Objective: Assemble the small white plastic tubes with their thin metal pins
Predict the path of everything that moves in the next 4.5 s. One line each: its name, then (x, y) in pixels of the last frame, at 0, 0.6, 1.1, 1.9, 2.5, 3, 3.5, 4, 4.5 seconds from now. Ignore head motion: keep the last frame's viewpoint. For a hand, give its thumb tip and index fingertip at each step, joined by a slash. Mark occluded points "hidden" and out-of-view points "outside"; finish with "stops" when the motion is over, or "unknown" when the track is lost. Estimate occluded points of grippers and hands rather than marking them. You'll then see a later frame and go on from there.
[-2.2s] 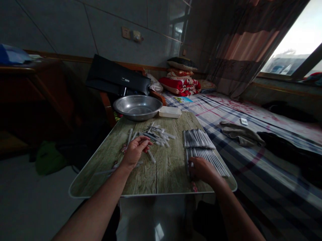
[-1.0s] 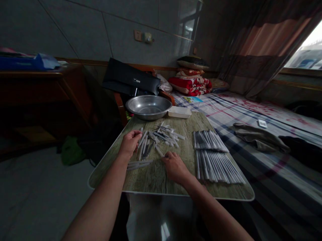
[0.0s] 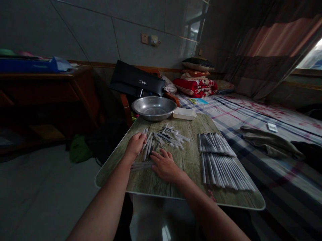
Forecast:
translucent white tube: (144, 135) (144, 136) (149, 137) (169, 150) (169, 154) (146, 135) (143, 136) (158, 143) (170, 148)
thin metal pin: hidden hidden (168, 152) (185, 144) (174, 152) hidden hidden hidden hidden
left hand: (146, 134)/(146, 140) (144, 139)/(143, 143) (150, 141)/(149, 145) (174, 155)/(178, 148) (176, 156)/(178, 155) (148, 134)/(144, 123) (146, 134)/(144, 126) (163, 144)/(164, 140) (173, 152)/(174, 149)
right hand: (152, 166)/(150, 157) (160, 159)/(158, 157) (175, 158)/(170, 158) (187, 146)/(189, 145) (179, 152)/(179, 149) (165, 144)/(162, 144) (158, 137)/(157, 138) (167, 143)/(169, 139) (180, 148)/(178, 146)

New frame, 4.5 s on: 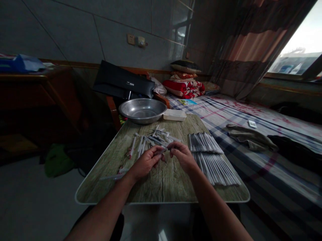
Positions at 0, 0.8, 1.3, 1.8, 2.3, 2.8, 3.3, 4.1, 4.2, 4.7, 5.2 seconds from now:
translucent white tube: (159, 152) (160, 154) (160, 155) (161, 156) (162, 156) (162, 156) (150, 148) (149, 156) (154, 153) (156, 146) (157, 147)
left hand: (164, 156)/(165, 152) (164, 158)/(168, 154) (164, 159)/(167, 158) (163, 160)/(166, 159) (163, 159)/(167, 158) (162, 159)/(166, 158) (155, 147)/(156, 148) (149, 142)/(149, 143) stops
right hand: (171, 150)/(168, 148) (169, 152)/(167, 154) (167, 154)/(169, 155) (167, 152)/(170, 159) (169, 152)/(169, 156) (168, 153)/(169, 158) (173, 154)/(167, 149) (169, 154)/(167, 156) (171, 155)/(167, 154) (172, 147)/(172, 146) (169, 151)/(171, 150)

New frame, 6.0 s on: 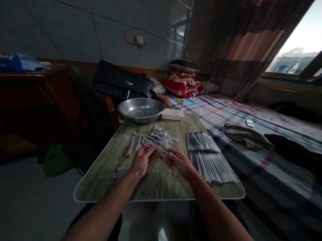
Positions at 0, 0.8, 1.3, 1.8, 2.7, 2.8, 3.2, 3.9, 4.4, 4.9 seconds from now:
translucent white tube: (157, 150) (215, 173) (208, 169) hidden hidden hidden hidden hidden hidden hidden
short translucent cap: (167, 153) (219, 179) hidden hidden hidden hidden hidden hidden hidden hidden
translucent tube with pink charm: (112, 176) (131, 172) (136, 170) (144, 166) (143, 166) (143, 166) (146, 164) (153, 163) (151, 161) (128, 147)
translucent white tube: hidden (133, 168) (138, 166) (147, 162) (140, 164) stops
thin metal pin: (159, 155) (159, 155) (159, 155) (159, 155) (159, 155) (160, 155) (174, 146) (174, 148) (161, 147) hidden
left hand: (155, 146)/(153, 147) (126, 172)/(129, 165) (128, 171)/(132, 168) (139, 161)/(144, 159) (138, 168)/(144, 168) (139, 169)/(143, 169) (153, 167)/(155, 162) (159, 171)/(163, 165) (156, 166)/(157, 163) (133, 149)/(134, 146)
right hand: (168, 153)/(165, 153) (211, 169)/(211, 168) (211, 173)/(208, 167) (186, 163)/(186, 162) (167, 160)/(162, 157) (168, 162)/(164, 156) (172, 152)/(172, 150) (171, 150)/(171, 149) (167, 157)/(165, 146) (161, 154)/(157, 150)

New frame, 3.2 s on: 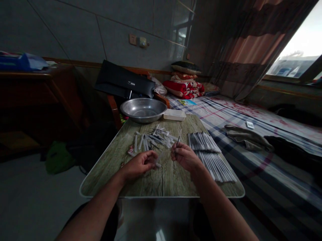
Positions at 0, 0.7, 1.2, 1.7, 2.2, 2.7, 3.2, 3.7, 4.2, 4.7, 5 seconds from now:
translucent tube with pink charm: (150, 161) (157, 161) (156, 158) (134, 145) (136, 144) (137, 144) (140, 150) (151, 154) (155, 154) (158, 155) (159, 155)
thin metal pin: (177, 145) (177, 146) (164, 145) hidden hidden hidden hidden hidden hidden hidden hidden
left hand: (155, 165)/(158, 161) (162, 169)/(165, 163) (159, 163)/(160, 161) (137, 147)/(138, 144) (138, 145)/(139, 142) (139, 145)/(140, 142) (143, 148)/(142, 133) (156, 156)/(160, 144) (160, 159)/(163, 151) (161, 160)/(165, 152) (162, 161)/(167, 154)
right hand: (175, 150)/(174, 148) (174, 149)/(173, 148) (170, 155)/(168, 145) (163, 153)/(159, 149) (158, 148)/(156, 145) (163, 145)/(159, 146) (161, 140)/(160, 141) (166, 146)/(164, 143) (167, 149)/(165, 147) (168, 150)/(166, 147) (169, 151)/(167, 151)

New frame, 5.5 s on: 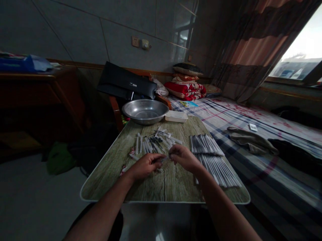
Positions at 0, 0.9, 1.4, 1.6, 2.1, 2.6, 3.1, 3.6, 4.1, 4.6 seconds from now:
translucent tube with pink charm: (162, 160) (162, 162) (161, 164) (160, 165) (148, 153) (155, 150) (156, 149) (155, 150) (156, 150) (158, 151)
short translucent cap: hidden hidden hidden hidden (171, 150) (171, 155) (168, 153) (164, 155) stops
left hand: (163, 166)/(168, 157) (162, 168)/(169, 162) (161, 171)/(167, 165) (161, 171)/(166, 166) (149, 147)/(149, 147) (149, 146)/(150, 145) (152, 146)/(153, 145) (154, 146)/(154, 146) (156, 147)/(154, 148) (157, 148)/(155, 148)
right hand: (170, 156)/(170, 155) (170, 153)/(173, 162) (169, 158)/(169, 162) (167, 156)/(169, 164) (173, 157)/(168, 153) (174, 159)/(169, 156) (168, 154)/(166, 152) (166, 155)/(165, 160) (168, 154)/(166, 158) (169, 157)/(167, 162)

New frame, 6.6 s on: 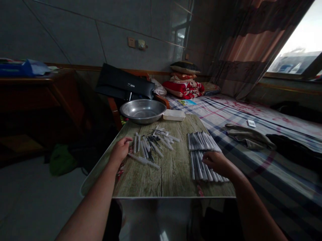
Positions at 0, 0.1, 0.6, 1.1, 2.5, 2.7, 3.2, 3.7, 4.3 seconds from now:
translucent tube with pink charm: (135, 144) (135, 144) (135, 143) (137, 146) (138, 142) (140, 143) (146, 145) (153, 150) (154, 149)
thin metal pin: hidden hidden hidden (161, 155) (158, 157) (160, 157) (170, 147) (166, 148) (160, 148)
left hand: (129, 143)/(133, 140) (131, 144)/(135, 142) (136, 148)/(139, 146) (139, 149)/(142, 149) (135, 140)/(137, 140) (139, 141)/(139, 142) (144, 145)/(144, 145) (153, 149)/(155, 149) (150, 149)/(151, 148)
right hand: (204, 160)/(204, 164) (197, 160)/(196, 163) (170, 162)/(166, 161) (167, 162)/(163, 162) (161, 161)/(159, 162) (164, 160)/(161, 159) (165, 156)/(166, 154) (168, 149)/(166, 149) (159, 155)/(157, 144)

